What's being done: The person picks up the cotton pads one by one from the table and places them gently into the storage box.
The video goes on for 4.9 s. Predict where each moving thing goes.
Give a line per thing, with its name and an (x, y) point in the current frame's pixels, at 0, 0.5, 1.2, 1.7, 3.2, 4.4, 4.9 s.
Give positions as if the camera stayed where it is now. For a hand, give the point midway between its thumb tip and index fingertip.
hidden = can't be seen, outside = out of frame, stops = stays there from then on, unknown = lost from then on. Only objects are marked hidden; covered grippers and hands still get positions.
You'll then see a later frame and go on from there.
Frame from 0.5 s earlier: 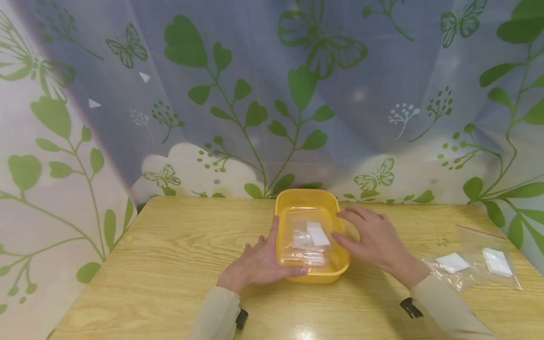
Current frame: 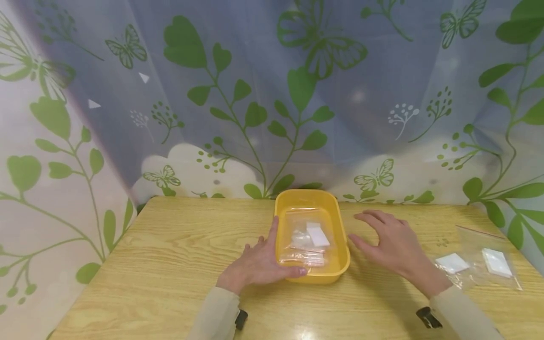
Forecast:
cotton pad in clear zip bag: (453, 266) (453, 266) (453, 266) (453, 266) (437, 264) (403, 253) (390, 248)
right hand: (349, 223) (371, 226) (398, 232) (421, 245) (429, 265) (400, 257) (389, 251)

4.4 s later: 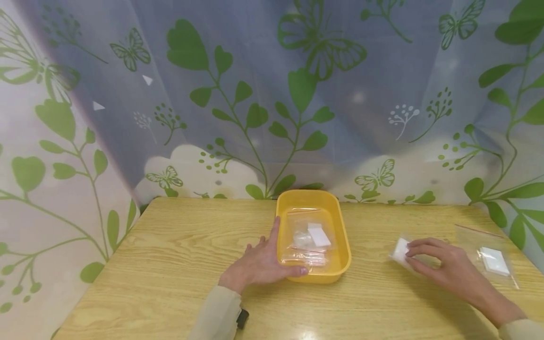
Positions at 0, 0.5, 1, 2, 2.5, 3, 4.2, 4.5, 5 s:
cotton pad in clear zip bag: (403, 252) (391, 247) (379, 240) (351, 228) (333, 226) (318, 224) (306, 227) (306, 229) (309, 231)
right hand: (401, 256) (390, 250) (377, 243) (354, 235) (337, 232) (320, 231) (308, 231) (309, 230) (328, 229)

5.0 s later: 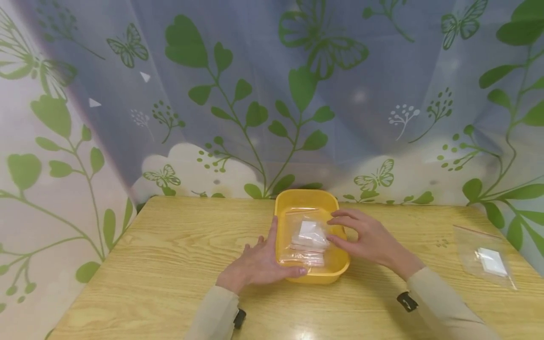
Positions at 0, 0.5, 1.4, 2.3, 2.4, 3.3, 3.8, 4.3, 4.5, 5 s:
cotton pad in clear zip bag: (490, 261) (490, 261) (490, 261) (490, 261) (490, 261) (481, 263) (467, 262) (453, 256) (446, 254) (429, 253)
right hand: (327, 230) (349, 230) (387, 235) (442, 235) (445, 235) (458, 249) (447, 249) (435, 240) (430, 239) (416, 238)

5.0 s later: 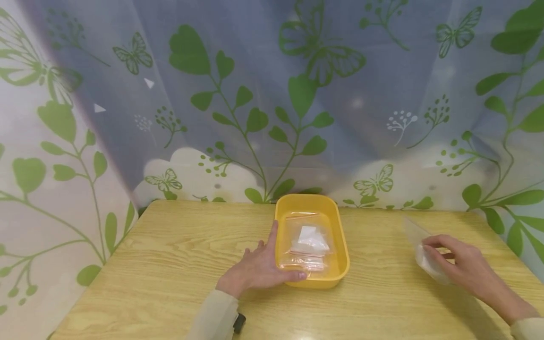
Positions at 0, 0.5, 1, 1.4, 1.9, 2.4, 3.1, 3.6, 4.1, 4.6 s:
cotton pad in clear zip bag: (427, 256) (411, 252) (391, 247) (377, 242) (357, 236) (340, 231) (321, 232) (310, 235) (307, 236) (306, 236)
right hand: (416, 242) (401, 238) (383, 234) (370, 231) (354, 226) (337, 223) (316, 222) (311, 228) (309, 232) (307, 231)

